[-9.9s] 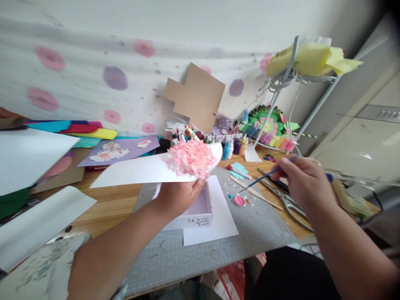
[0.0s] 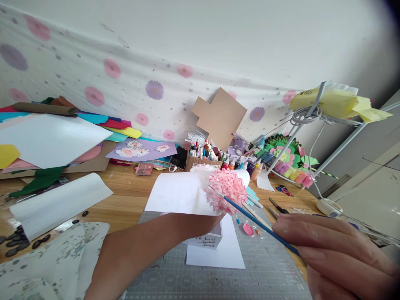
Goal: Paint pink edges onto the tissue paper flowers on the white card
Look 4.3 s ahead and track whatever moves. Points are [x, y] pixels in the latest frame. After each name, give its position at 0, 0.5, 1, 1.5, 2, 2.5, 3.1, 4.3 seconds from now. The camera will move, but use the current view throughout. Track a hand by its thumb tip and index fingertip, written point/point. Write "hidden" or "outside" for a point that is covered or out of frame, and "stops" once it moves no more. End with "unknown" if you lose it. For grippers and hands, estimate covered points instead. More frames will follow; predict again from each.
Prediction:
thin blue paintbrush: hidden hidden hidden [314, 208] [302, 200] [290, 198] [290, 196] [291, 194]
left hand: [219, 206]/[229, 196] [221, 204]/[230, 195] [226, 200]/[230, 183] [227, 201]/[236, 183] [229, 198]/[243, 180] [231, 198]/[243, 179] [232, 198]/[242, 180] [232, 196]/[243, 182]

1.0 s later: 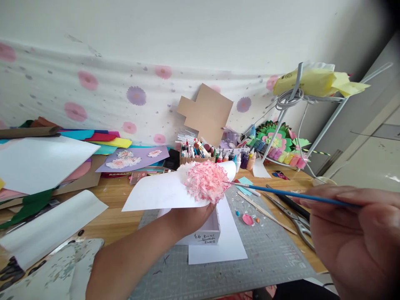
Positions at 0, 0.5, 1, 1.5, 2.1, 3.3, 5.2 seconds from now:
thin blue paintbrush: hidden [296, 192] [285, 185] [273, 185] [274, 183] [274, 180] [306, 188]
left hand: [217, 197]/[219, 179] [217, 197]/[224, 178] [218, 194]/[228, 174] [219, 194]/[228, 173] [220, 194]/[228, 175] [219, 192]/[229, 177] [222, 197]/[234, 185]

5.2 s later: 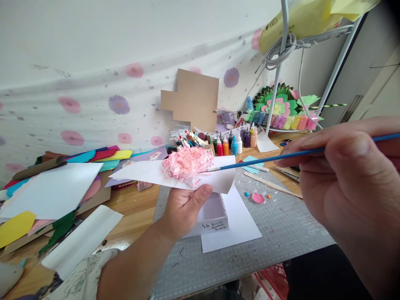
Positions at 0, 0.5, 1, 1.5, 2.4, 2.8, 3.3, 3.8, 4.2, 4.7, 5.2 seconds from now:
thin blue paintbrush: [291, 155] [291, 150] [299, 150] [293, 145] [292, 151] [290, 152] [287, 154] [293, 148] [288, 149] [297, 149] [282, 162]
left hand: [209, 186]/[219, 170] [211, 188]/[222, 172] [211, 189]/[221, 173] [213, 191]/[225, 173] [215, 197]/[225, 174] [217, 198]/[227, 176] [219, 200]/[230, 173] [219, 199]/[231, 176] [220, 203]/[231, 178] [224, 206]/[239, 179] [216, 195]/[223, 171]
right hand: [321, 141]/[306, 144] [314, 131]/[305, 139] [327, 131]/[310, 140] [323, 125]/[317, 134] [322, 128]/[321, 134] [322, 129]/[317, 135] [322, 128]/[312, 137] [323, 126]/[315, 133] [315, 125]/[308, 133] [328, 125]/[313, 135] [287, 146]/[291, 153]

